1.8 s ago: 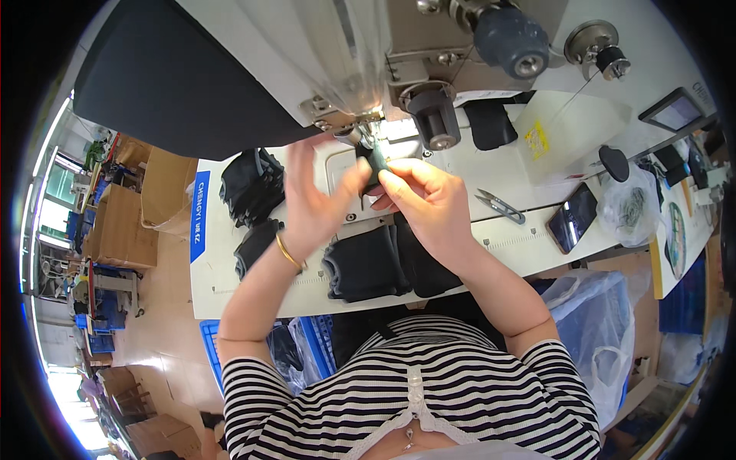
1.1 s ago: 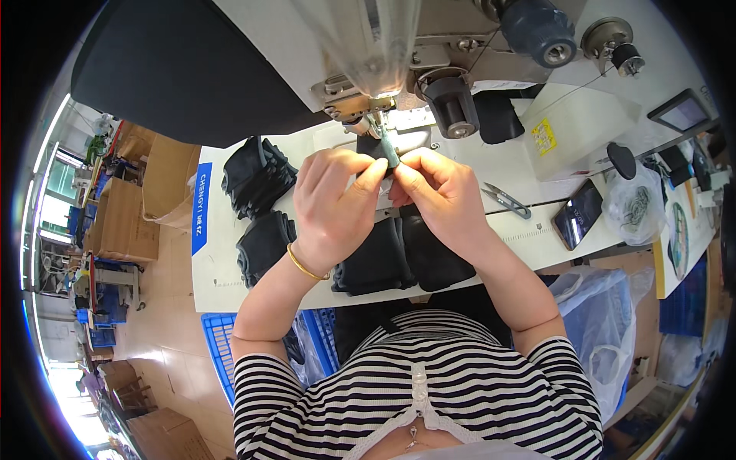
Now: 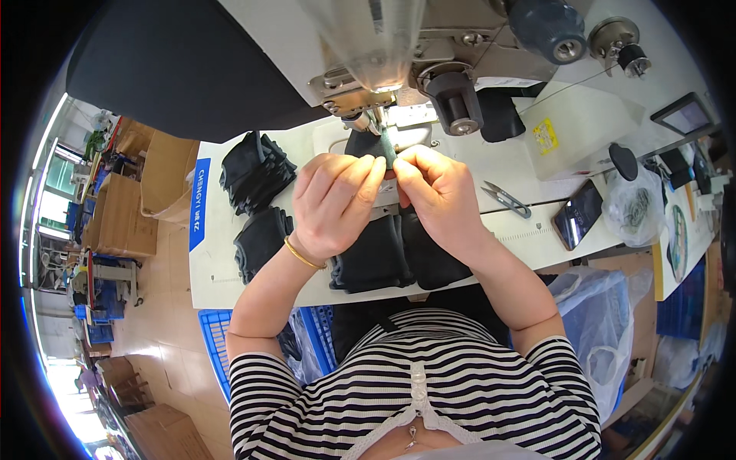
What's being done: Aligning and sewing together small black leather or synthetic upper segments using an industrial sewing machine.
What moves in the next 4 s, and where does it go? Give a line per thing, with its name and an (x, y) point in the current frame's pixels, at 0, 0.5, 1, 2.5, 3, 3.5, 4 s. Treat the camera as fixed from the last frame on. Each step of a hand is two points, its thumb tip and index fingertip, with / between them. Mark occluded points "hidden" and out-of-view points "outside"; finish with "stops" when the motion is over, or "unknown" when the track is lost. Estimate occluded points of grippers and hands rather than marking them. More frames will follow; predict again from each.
black upper segment with grey edge: (368, 145) (369, 137) (358, 128) (332, 142) (259, 244) stops
black upper segment with grey edge: (370, 255) (370, 255) (370, 255) (370, 255) (370, 255) (384, 253) (389, 268)
left hand: (363, 176)/(380, 164) (359, 172)/(371, 145) (361, 145)/(367, 134) (327, 156)/(335, 129) (280, 256)/(266, 225) (380, 231)/(377, 218) (376, 249)/(380, 241)
right hand: (400, 167)/(398, 181) (402, 167)/(392, 177) (401, 175)/(395, 187) (448, 229)/(466, 202) (455, 228)/(469, 212) (459, 225)/(466, 220) (452, 222)/(456, 196)

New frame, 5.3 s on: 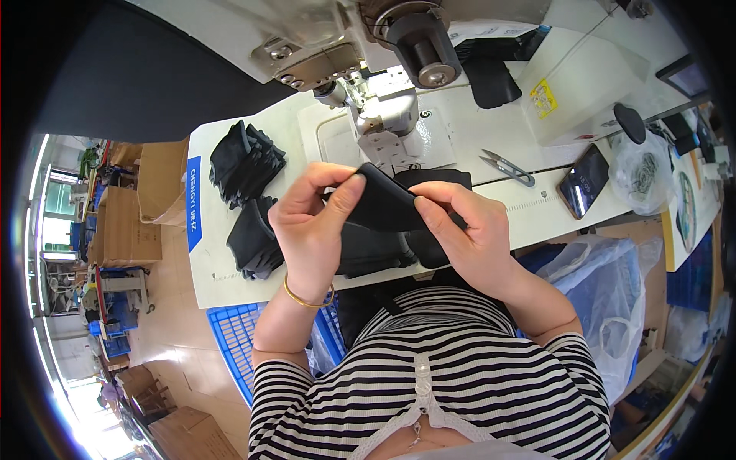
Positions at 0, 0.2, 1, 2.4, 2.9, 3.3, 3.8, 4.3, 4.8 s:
black upper segment with grey edge: (379, 205) (375, 203) (351, 165) (348, 161) (338, 149) (331, 131) (355, 131) (347, 119) (346, 117)
left hand: (358, 181)/(352, 174) (353, 178)/(349, 170) (347, 117)/(349, 112) (346, 113)/(345, 107) (337, 108)/(340, 89) (293, 87)/(302, 53) (364, 153)/(346, 117) (361, 162)/(366, 139) (370, 165)/(377, 146)
right hand: (420, 208)/(419, 195) (418, 207)/(417, 196) (402, 160)/(394, 165) (401, 166)/(393, 166) (387, 158)/(379, 162) (374, 137)/(364, 140) (387, 151)/(385, 137) (389, 146)/(389, 157) (388, 144)/(387, 159)

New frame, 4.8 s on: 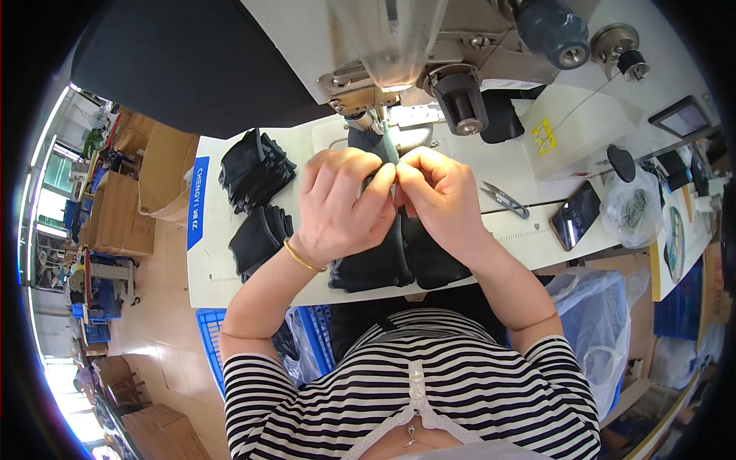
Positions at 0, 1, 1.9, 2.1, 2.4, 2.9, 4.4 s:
black upper segment with grey edge: (369, 141) (369, 139) (365, 129) (363, 130) (364, 130) (361, 127) (251, 241)
left hand: (383, 188)/(393, 172) (363, 174)/(372, 152) (366, 148)/(368, 139) (365, 149)/(367, 139) (367, 147)/(368, 139) (364, 144)/(366, 139) (303, 256)/(288, 229)

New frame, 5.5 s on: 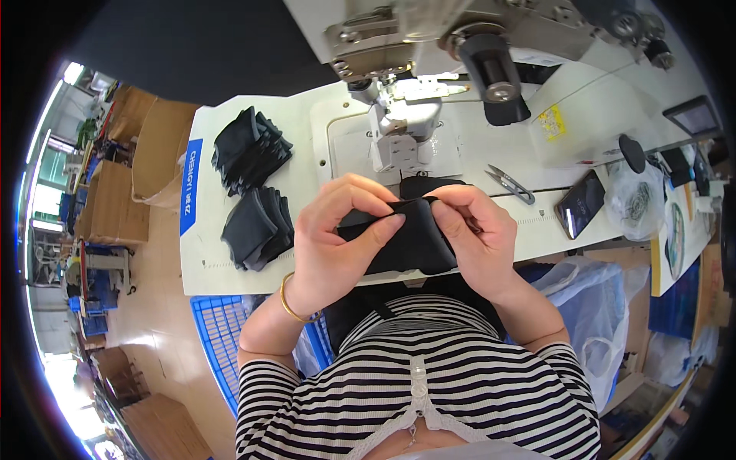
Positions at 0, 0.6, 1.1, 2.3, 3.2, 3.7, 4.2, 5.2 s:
black upper segment with grey edge: (403, 238) (403, 231) (390, 211) (370, 168) (366, 163) (361, 160) (353, 149) (369, 136)
left hand: (396, 224)/(385, 218) (405, 215)/(402, 200) (378, 194)/(374, 183) (368, 114)/(367, 110) (366, 110)/(364, 107) (367, 114)/(368, 102) (351, 102)/(354, 82) (375, 150)/(365, 114)
right hand: (435, 209)/(429, 198) (431, 210)/(428, 199) (430, 214)/(427, 203) (421, 166)/(408, 169) (417, 178)/(403, 182) (413, 179)/(401, 180) (404, 160)/(392, 163) (401, 146)/(393, 139)

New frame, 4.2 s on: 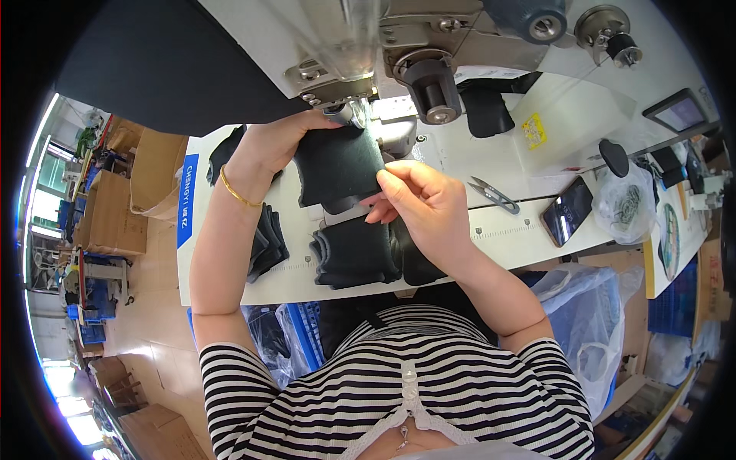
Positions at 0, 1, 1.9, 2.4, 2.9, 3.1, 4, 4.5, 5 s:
black upper segment with grey edge: (338, 166) (347, 151) (341, 134) (338, 137) (347, 132) (341, 129) (342, 124) (340, 141) (227, 237)
left hand: (337, 120)/(340, 101) (358, 167)/(347, 133) (356, 171)/(366, 159) (346, 168)/(361, 157) (345, 168)/(356, 142) (345, 158)/(354, 136) (345, 137)/(349, 127) (341, 139)/(332, 113) (231, 233)/(229, 205)
right hand: (383, 176)/(373, 179) (381, 162)/(375, 156) (386, 159)/(377, 168) (382, 162)/(379, 177) (378, 157)/(371, 170) (384, 162)/(372, 169) (379, 175)/(371, 187) (401, 205)/(403, 200) (439, 226)/(453, 202)

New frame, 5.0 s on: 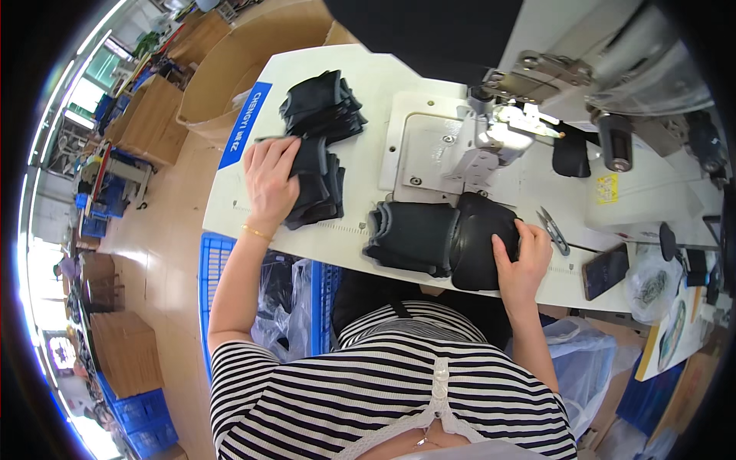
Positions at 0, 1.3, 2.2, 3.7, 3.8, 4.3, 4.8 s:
black upper segment with grey edge: (305, 172) (365, 196) stops
black upper segment with grey edge: (412, 236) (459, 242) (457, 238) (453, 170) (455, 169) (452, 165) (452, 162)
left hand: (292, 170)/(302, 142) (462, 225)/(461, 215) (469, 216)/(471, 204) (468, 122)/(470, 116) (469, 121)/(470, 115) (466, 115)/(465, 110) (466, 119)/(464, 112)
right hand: (497, 240)/(519, 222) (493, 230)/(495, 220) (485, 223)/(488, 218) (496, 194)/(479, 194) (497, 191)/(480, 191) (495, 189)/(481, 188) (491, 198)/(476, 196)

